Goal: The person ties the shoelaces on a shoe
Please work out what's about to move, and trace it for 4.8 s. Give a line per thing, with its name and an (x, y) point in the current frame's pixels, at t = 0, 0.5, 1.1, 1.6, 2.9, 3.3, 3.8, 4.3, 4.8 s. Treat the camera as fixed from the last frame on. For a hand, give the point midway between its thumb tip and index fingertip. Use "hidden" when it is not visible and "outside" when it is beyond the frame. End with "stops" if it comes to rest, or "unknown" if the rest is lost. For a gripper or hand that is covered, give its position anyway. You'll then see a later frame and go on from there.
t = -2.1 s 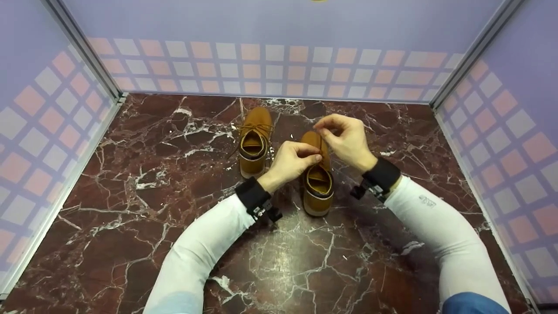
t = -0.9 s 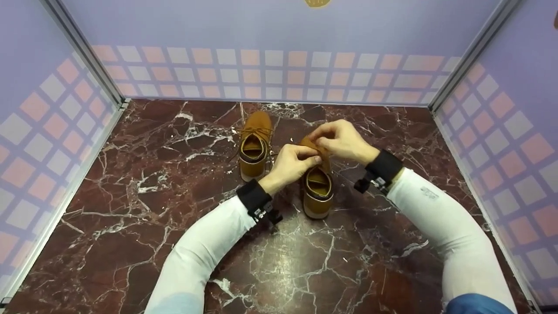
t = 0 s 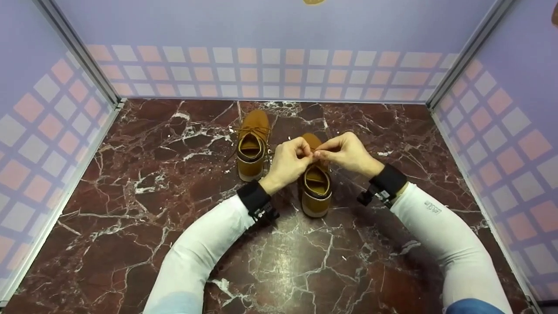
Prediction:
left hand: (310, 153) (291, 150) (294, 143) (291, 144) (306, 127) (312, 133) (322, 161) (336, 177) (313, 145)

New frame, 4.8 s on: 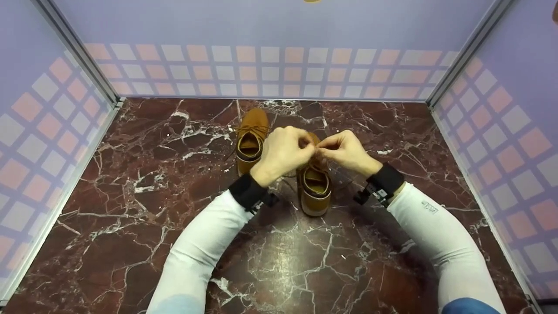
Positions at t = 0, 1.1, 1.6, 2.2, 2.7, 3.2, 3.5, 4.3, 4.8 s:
left hand: (312, 144) (312, 150) (311, 149) (313, 148) (311, 149) (312, 149) (311, 147) (308, 150) (296, 158)
right hand: (313, 148) (317, 165) (318, 153) (312, 151) (312, 154) (314, 149) (316, 144) (325, 147) (333, 151)

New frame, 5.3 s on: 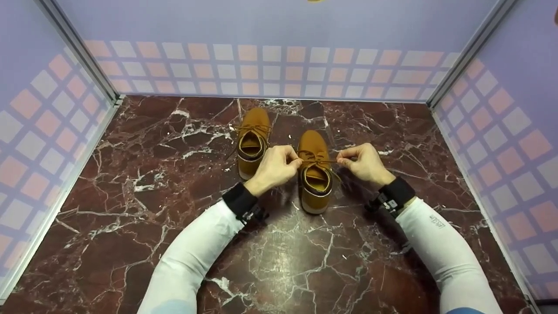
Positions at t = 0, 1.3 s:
tan lace-up shoe: (316, 172) (304, 160)
brown shoelace: (318, 161) (303, 146)
left hand: (296, 160) (294, 145)
right hand: (334, 157) (306, 142)

